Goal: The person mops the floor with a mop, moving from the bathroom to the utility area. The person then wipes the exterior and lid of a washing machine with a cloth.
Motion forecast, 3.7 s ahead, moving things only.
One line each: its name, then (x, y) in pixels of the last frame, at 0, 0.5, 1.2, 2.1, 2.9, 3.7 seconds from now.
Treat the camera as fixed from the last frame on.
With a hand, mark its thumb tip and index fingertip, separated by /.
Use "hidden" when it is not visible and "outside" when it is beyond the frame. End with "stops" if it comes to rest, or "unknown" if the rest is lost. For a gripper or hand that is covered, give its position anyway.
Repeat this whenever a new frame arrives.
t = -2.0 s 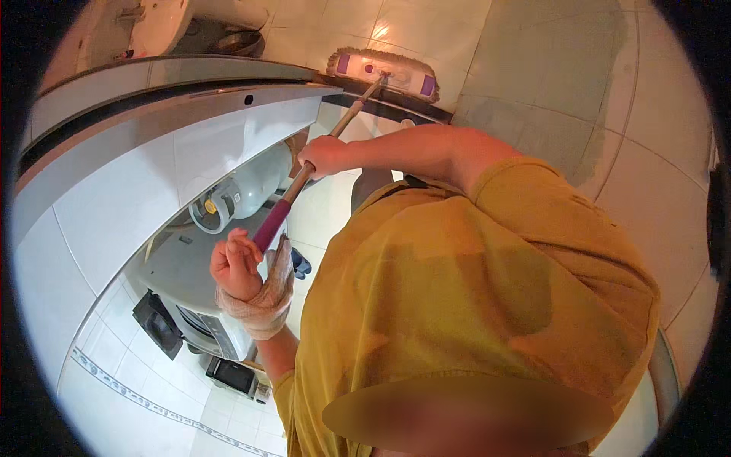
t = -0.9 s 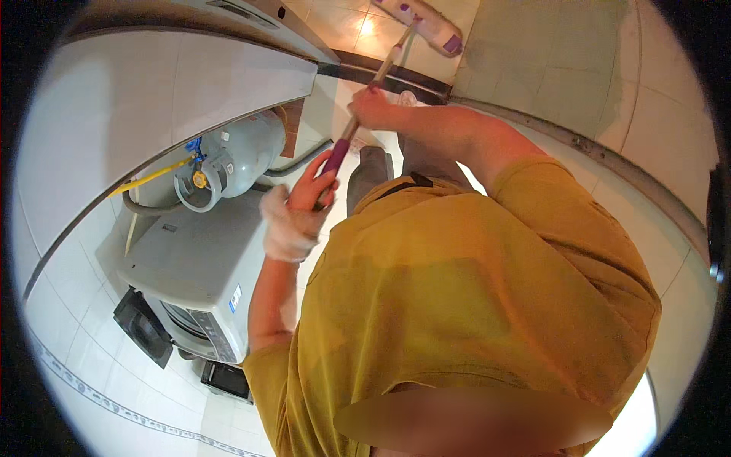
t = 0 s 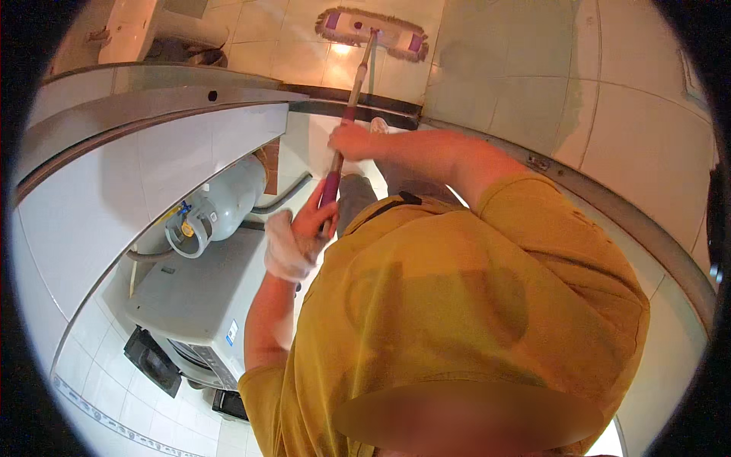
flat mop with purple and silver handle: (351, 111) (371, 96) (343, 166) (367, 100) (308, 251) (289, 260)
grey-beige cleaning cloth: (286, 251) (318, 219) (275, 308) (299, 247) (252, 373) (276, 398)
left hand: (334, 210)/(332, 184) (366, 189)/(364, 171) (320, 275)/(310, 248) (341, 228)/(346, 198) (274, 335)/(262, 315) (232, 380)/(250, 387)
right hand: (341, 152)/(340, 150) (367, 134)/(365, 128) (337, 213)/(333, 209) (359, 130)/(354, 124) (320, 237)/(317, 227) (293, 242)/(291, 232)

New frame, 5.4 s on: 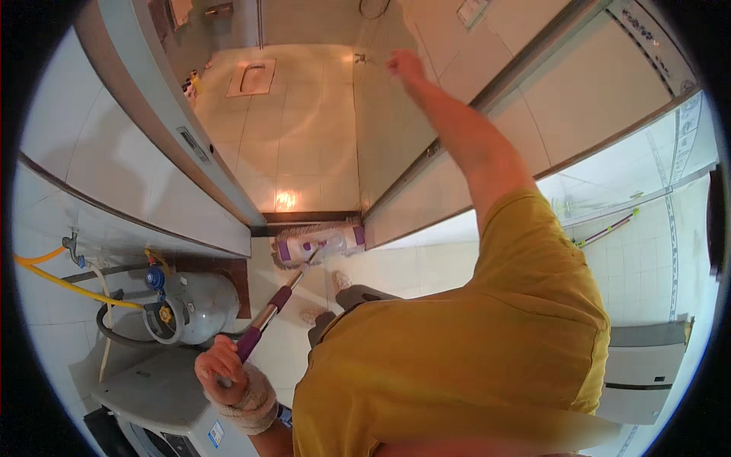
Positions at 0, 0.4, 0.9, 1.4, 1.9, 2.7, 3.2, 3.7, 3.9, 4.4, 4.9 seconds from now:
flat mop with purple and silver handle: (281, 297) (283, 283) (291, 269) (276, 292) (274, 338) (305, 362) (332, 379) (248, 386) (253, 382) (369, 345) (387, 352)
grey-beige cleaning cloth: (251, 404) (259, 390) (277, 374) (273, 387) (269, 444) outside outside outside outside (330, 442) (350, 446)
left hand: (204, 368)/(223, 374) (192, 360)/(216, 368) (196, 360)/(223, 367) (202, 382)/(230, 385) (226, 424)/(246, 427) (277, 444)/(287, 455) outside outside outside (331, 400)/(331, 413) (355, 406)/(357, 414)
right hand: (396, 51)/(391, 51) (447, 8)/(445, 5) outside (375, 36)/(365, 35) (286, 331)/(282, 322) (296, 348)/(296, 339) (324, 361)/(322, 355) (248, 369)/(243, 364) (255, 368)/(250, 361) (363, 334)/(360, 326) (382, 338)/(382, 332)

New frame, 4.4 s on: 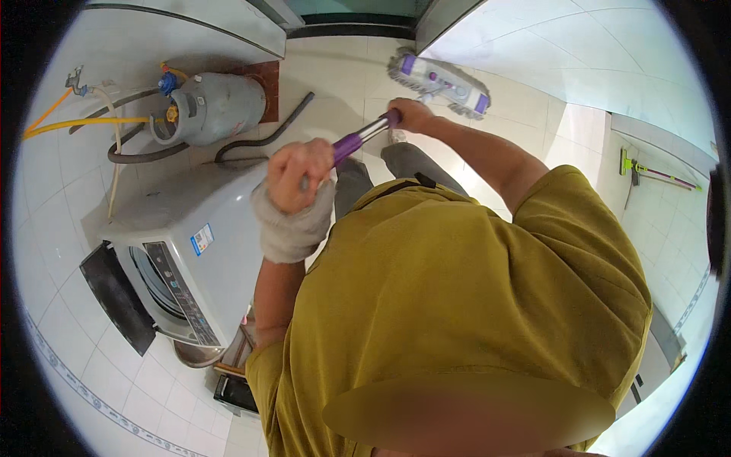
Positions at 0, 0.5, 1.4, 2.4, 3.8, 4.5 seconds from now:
flat mop with purple and silver handle: (392, 118) (415, 139) (278, 261) (447, 174) (521, 174) (527, 185)
grey-beige cleaning cloth: (292, 228) (330, 251) (285, 379) (394, 273) (518, 285) (482, 267)
left hand: (306, 151)/(307, 180) (349, 183)/(351, 200) (246, 353)/(266, 360) (405, 212)/(411, 231) (521, 234)/(518, 247) (452, 233)/(467, 242)
right hand: (392, 123)/(390, 113) (415, 136)/(416, 129) (292, 233)/(288, 231) (443, 159)/(441, 153) (487, 163)/(486, 157) (646, 129)/(653, 125)

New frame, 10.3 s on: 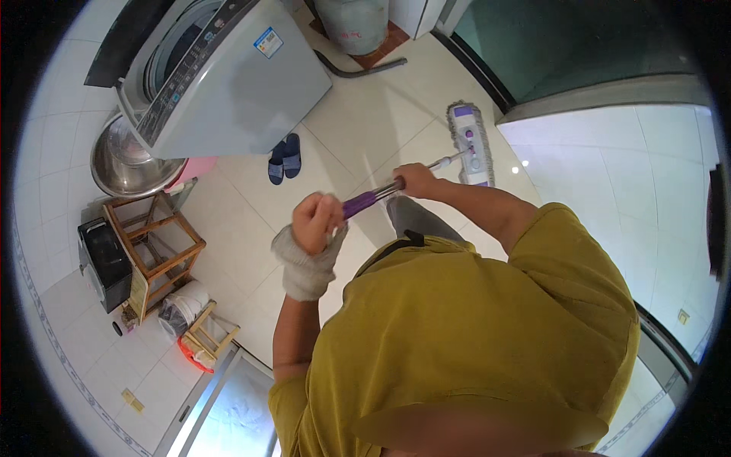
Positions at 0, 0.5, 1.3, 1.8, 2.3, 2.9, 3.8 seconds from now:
flat mop with purple and silver handle: (397, 184) (311, 202) (275, 208) (279, 114) (299, 69) (302, 112) (261, 267)
grey-beige cleaning cloth: (306, 263) (272, 331) (223, 331) (188, 226) (251, 159) (192, 192) (256, 378)
left hand: (330, 199)/(330, 221) (245, 273)/(259, 289) (198, 269)/(209, 280) (209, 125)/(209, 143) (304, 73)/(291, 84) (215, 116)/(218, 132) (211, 354)/(228, 359)
right hand: (400, 186)/(399, 182) (322, 204)/(319, 200) (301, 206)/(298, 198) (304, 126)/(300, 120) (312, 92)/(307, 82) (316, 139)/(317, 128) (293, 255)/(286, 253)

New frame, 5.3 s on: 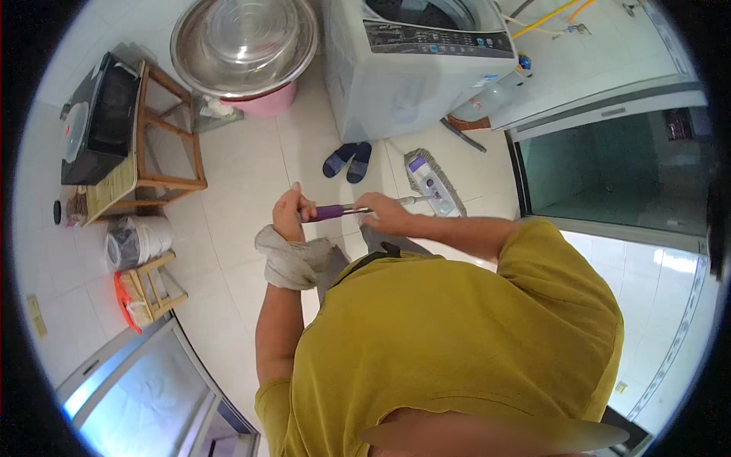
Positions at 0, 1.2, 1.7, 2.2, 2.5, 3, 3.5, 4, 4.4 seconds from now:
flat mop with purple and silver handle: (359, 208) (392, 144) (414, 117) (416, 108) (436, 97) (463, 76) (469, 73) (468, 72) (461, 69)
grey-beige cleaning cloth: (295, 260) (440, 32) (402, 44) (412, 42) (456, 58) (494, 59) (470, 7) (478, 20) (468, 6)
left hand: (301, 184)/(308, 204) (315, 88)/(322, 103) (342, 62)/(350, 75) (361, 50)/(364, 61) (385, 45)/(389, 50) (435, 56)/(426, 51) (454, 69)/(448, 61) stops
right hand: (366, 222)/(360, 211) (462, 16)/(449, 14) (405, 56)/(394, 41) (404, 58)/(403, 38) (458, 56)/(457, 41) (503, 53)/(509, 44) outside (477, 19)/(477, 5) outside

